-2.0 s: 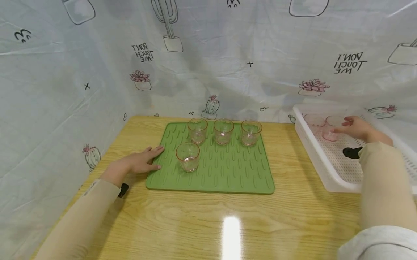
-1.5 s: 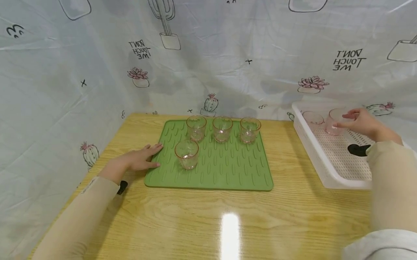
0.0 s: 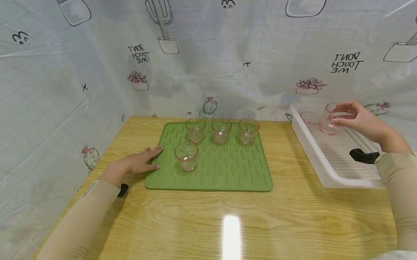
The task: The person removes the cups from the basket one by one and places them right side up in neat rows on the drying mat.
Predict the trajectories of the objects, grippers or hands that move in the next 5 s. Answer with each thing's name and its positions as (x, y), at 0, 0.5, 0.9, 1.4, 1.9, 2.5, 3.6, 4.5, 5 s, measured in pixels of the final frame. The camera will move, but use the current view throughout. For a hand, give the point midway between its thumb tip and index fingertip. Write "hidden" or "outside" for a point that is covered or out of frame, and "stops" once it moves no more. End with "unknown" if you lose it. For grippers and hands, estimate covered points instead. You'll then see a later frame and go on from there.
clear glass cup with red rim: (334, 119) (325, 118) (315, 118) (300, 122) (283, 128) (263, 137) (234, 152) (221, 156) (221, 157)
right hand: (333, 114) (325, 114) (315, 115) (298, 118) (279, 125) (258, 134) (228, 150) (216, 153) (216, 154)

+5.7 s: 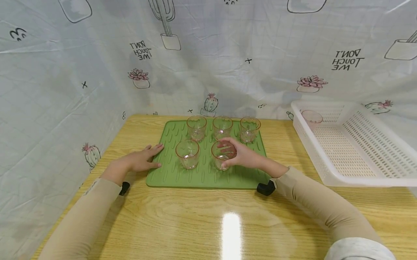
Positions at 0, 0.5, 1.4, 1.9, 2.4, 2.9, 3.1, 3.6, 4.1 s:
right hand: (217, 152) (218, 151) (234, 143) (252, 131) (272, 112) (298, 98) (304, 95) (312, 97) (316, 103)

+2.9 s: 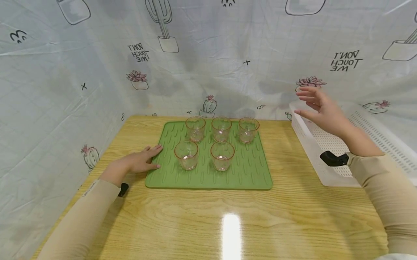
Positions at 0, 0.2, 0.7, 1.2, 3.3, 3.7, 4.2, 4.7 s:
clear glass cup with red rim: (310, 121) (310, 121) (310, 121) (310, 121) (309, 122) (309, 122) (318, 119) (323, 120)
right hand: (296, 99) (302, 96) (310, 97) (314, 103) (314, 120) (313, 120) (321, 113) (327, 112)

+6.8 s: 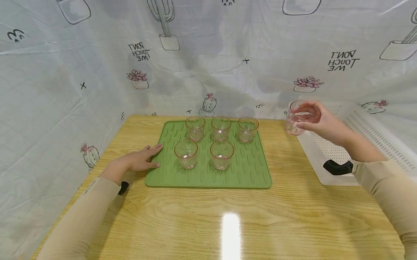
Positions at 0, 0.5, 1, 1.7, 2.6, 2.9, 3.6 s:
clear glass cup with red rim: (298, 118) (285, 124) (273, 136) (262, 149) (254, 157) stops
right hand: (298, 116) (283, 122) (269, 135) (257, 148) (249, 156) stops

